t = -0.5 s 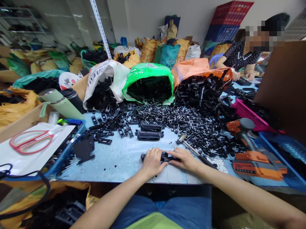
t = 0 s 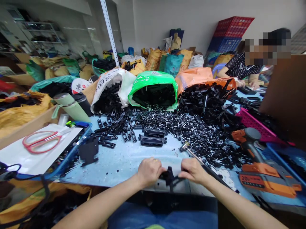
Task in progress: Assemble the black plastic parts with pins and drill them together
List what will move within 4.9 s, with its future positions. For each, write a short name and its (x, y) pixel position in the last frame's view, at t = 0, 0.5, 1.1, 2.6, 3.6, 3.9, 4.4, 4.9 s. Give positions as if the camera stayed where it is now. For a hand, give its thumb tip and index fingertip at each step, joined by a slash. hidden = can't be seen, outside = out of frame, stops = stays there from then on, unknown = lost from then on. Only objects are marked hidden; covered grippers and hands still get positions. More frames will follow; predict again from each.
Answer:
black plastic folding stand: (169, 177) (159, 175) (158, 170) (172, 186) (150, 148) stops
black plastic stand body: hidden hidden hidden hidden hidden (161, 119) (157, 170) (164, 158)
short black plastic link: hidden hidden hidden hidden (121, 117) (114, 118) (142, 153) (151, 160)
left hand: (168, 170)/(162, 172) (154, 161)/(151, 171) (153, 158)/(148, 165) (167, 201)/(171, 170) (122, 121)/(120, 120) (123, 119)/(121, 119) (144, 153)/(144, 155) (151, 161)/(150, 158)
right hand: (179, 178)/(184, 176) (166, 166)/(168, 174) (157, 178)/(156, 162) (167, 158)/(161, 149) unknown

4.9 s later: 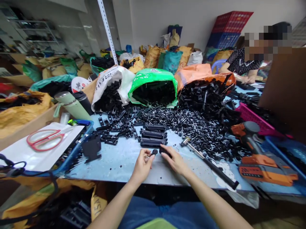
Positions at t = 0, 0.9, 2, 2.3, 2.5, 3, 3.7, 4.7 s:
black plastic stand body: (165, 152) (165, 149) (158, 161) (158, 161) (159, 161) (159, 162) (157, 165) (165, 162)
short black plastic link: (153, 153) (161, 148) (154, 177) hidden hidden hidden hidden (156, 172)
long black plastic arm: hidden hidden hidden (204, 96) (207, 103) (188, 126) (178, 171) (185, 170)
left hand: (153, 154)/(152, 152) (160, 151)/(162, 141) (156, 160)/(162, 154) (156, 160)/(162, 154) (157, 160)/(163, 154) (168, 160)/(168, 147) (174, 176)/(170, 161) (180, 131)/(179, 131)
right hand: (162, 155)/(159, 147) (166, 153)/(164, 139) (195, 104)/(208, 96) (197, 109)/(202, 100) (202, 116)/(204, 109) (199, 140)/(190, 129) (179, 172)/(182, 170) (196, 144)/(194, 142)

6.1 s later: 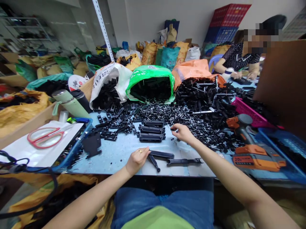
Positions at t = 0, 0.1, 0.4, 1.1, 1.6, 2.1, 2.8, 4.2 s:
black plastic stand body: (161, 154) (161, 154) (166, 154) (167, 156) (162, 157) (152, 159) (165, 157) (149, 141)
long black plastic arm: (184, 162) (184, 162) (184, 162) (181, 159) (178, 161) (186, 165) (178, 167) hidden
left hand: (148, 153)/(151, 148) (149, 153)/(152, 148) (163, 160)/(164, 149) (173, 165)/(171, 152) (167, 165)/(166, 160) (156, 164)/(153, 168) (163, 166)/(163, 155) (144, 135)/(142, 126)
right hand: (174, 132)/(172, 130) (174, 136)/(172, 135) (176, 154)/(174, 151) (176, 161)/(172, 153) (171, 160)/(167, 151) (156, 159)/(147, 150) (175, 169)/(178, 158) (156, 97)/(155, 96)

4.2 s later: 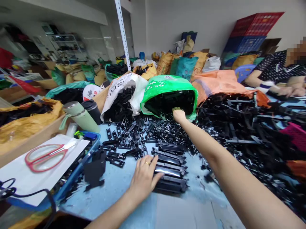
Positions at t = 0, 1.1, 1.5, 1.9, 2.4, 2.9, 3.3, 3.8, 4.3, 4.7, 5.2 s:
black plastic stand body: (168, 185) (175, 206) stops
black plastic stand body: (177, 110) (223, 227) (203, 212) outside outside (197, 226) (183, 216) (178, 222) (201, 227) (201, 227) (197, 227)
short black plastic link: hidden (161, 187) (186, 217) (188, 223) hidden hidden hidden hidden outside outside outside
long black plastic arm: hidden hidden hidden hidden hidden (254, 138) (218, 226) outside outside outside outside
left hand: (161, 174)/(158, 157) (165, 190)/(167, 182) (189, 226)/(189, 204) outside/(190, 205) (180, 225)/(188, 204) (192, 222)/(199, 214) (192, 222)/(194, 209) outside/(197, 218) (214, 188)/(210, 175) (216, 175)/(213, 171) (179, 208)/(172, 212)
right hand: (174, 113)/(173, 112) outside/(227, 215) (207, 223)/(197, 197) outside/(195, 207) (212, 183)/(206, 168) (241, 138)/(272, 136) (226, 224)/(222, 210) outside outside (238, 216)/(233, 205) (238, 183)/(233, 178)

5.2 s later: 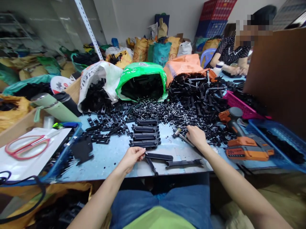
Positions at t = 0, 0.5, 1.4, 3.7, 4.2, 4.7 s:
orange and grey cordless drill: (238, 127) (238, 127) (238, 127) (236, 123) (156, 109) (147, 110)
left hand: (147, 149)/(145, 154) (148, 156)/(150, 150) (172, 167)/(170, 157) (159, 131)/(150, 122) (161, 134)/(152, 123) (162, 135)/(152, 124)
right hand: (190, 132)/(188, 130) (177, 149)/(176, 150) (176, 167)/(171, 155) (221, 116)/(226, 123) (150, 116)/(151, 116) (143, 117)/(145, 117)

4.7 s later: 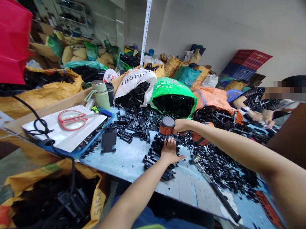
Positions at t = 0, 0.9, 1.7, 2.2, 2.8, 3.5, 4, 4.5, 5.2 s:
orange and grey cordless drill: (181, 128) (176, 141) (168, 154) (202, 137) (203, 142) (201, 153) (201, 163) (208, 166) (201, 176)
left hand: (186, 157)/(175, 140) (183, 170)/(174, 151) (183, 170)/(174, 154) (177, 151)/(173, 141) (174, 148)/(172, 139) (178, 169)/(172, 153) (171, 182)/(172, 161) (172, 180)/(172, 160) (170, 179)/(172, 162)
right hand: (176, 133)/(177, 133) (170, 148)/(172, 148) (163, 164)/(163, 161) (193, 142)/(193, 141) (197, 147)/(196, 147) (197, 160)/(195, 159) (197, 172)/(195, 170) (201, 175)/(191, 169) (196, 189)/(193, 184)

